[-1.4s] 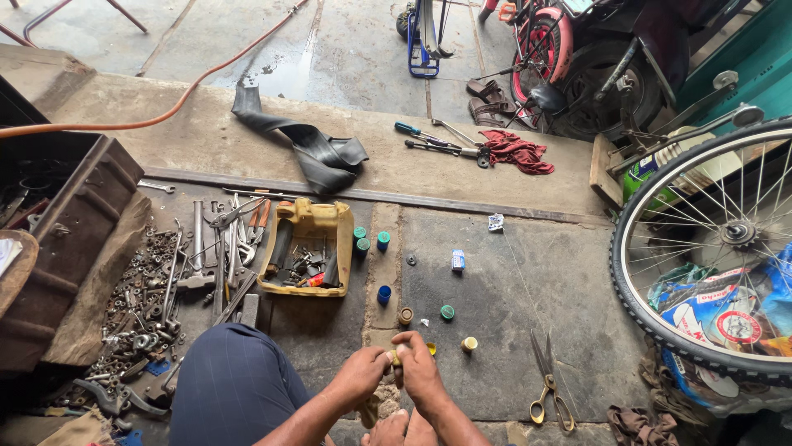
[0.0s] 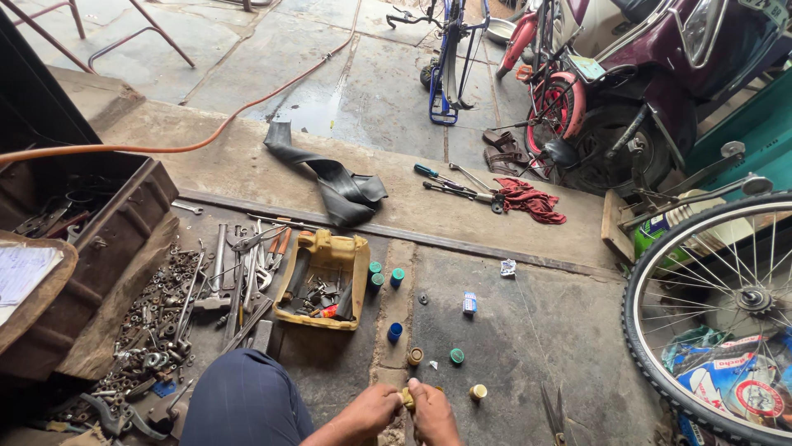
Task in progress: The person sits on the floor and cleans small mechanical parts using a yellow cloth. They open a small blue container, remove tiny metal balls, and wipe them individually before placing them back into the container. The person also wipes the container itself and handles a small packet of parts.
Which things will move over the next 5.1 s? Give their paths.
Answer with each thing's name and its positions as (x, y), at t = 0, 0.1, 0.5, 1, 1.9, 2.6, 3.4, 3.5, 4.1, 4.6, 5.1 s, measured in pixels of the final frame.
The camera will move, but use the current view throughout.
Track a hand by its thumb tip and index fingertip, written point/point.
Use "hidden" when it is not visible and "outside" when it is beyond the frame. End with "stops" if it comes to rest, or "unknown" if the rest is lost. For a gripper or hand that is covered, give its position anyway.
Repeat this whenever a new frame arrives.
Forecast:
yellow cloth: (406, 398) (403, 398) (411, 403) (398, 408) (402, 392) (398, 397) (368, 412) (368, 397) (375, 367) (410, 361) (403, 358)
left hand: (396, 397)/(394, 410) (395, 398)/(394, 410) (407, 408)/(408, 419) (399, 406)/(396, 408) (396, 395)/(394, 404) (396, 396)/(394, 403) (444, 407)/(435, 408) (439, 399)/(433, 398) (433, 378)/(425, 375) (415, 378)/(409, 379) (416, 370)/(408, 376)
right hand: (410, 384)/(406, 401) (409, 384)/(406, 399) (422, 378)/(410, 401) (402, 404)/(398, 403) (407, 391)/(400, 394) (404, 398)/(403, 396) (484, 363)/(428, 346) (485, 365)/(426, 350) (467, 366)/(406, 355) (454, 373)/(407, 360) (460, 373)/(410, 361)

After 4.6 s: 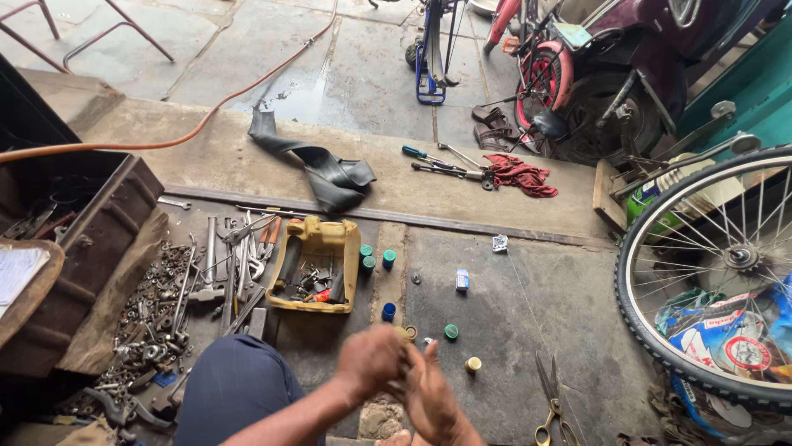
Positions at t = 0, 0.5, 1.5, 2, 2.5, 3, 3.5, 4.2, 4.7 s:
yellow cloth: (398, 339) (391, 337) (405, 351) (350, 398) (351, 363) (337, 350) (389, 388) (392, 413) (377, 415)
left hand: (404, 355)/(399, 357) (403, 347)/(397, 354) (399, 348)/(395, 351) (409, 376)/(402, 373) (406, 362)/(397, 366) (398, 350)/(391, 352) (381, 372)/(382, 385) (390, 389)/(404, 381) (386, 391)/(385, 405)
right hand: (438, 344)/(395, 338) (444, 344)/(398, 339) (440, 347)/(396, 342) (443, 345)/(395, 348) (445, 343)/(395, 344) (446, 345)/(405, 347) (400, 377)/(393, 373) (412, 364)/(393, 376) (397, 386)/(399, 391)

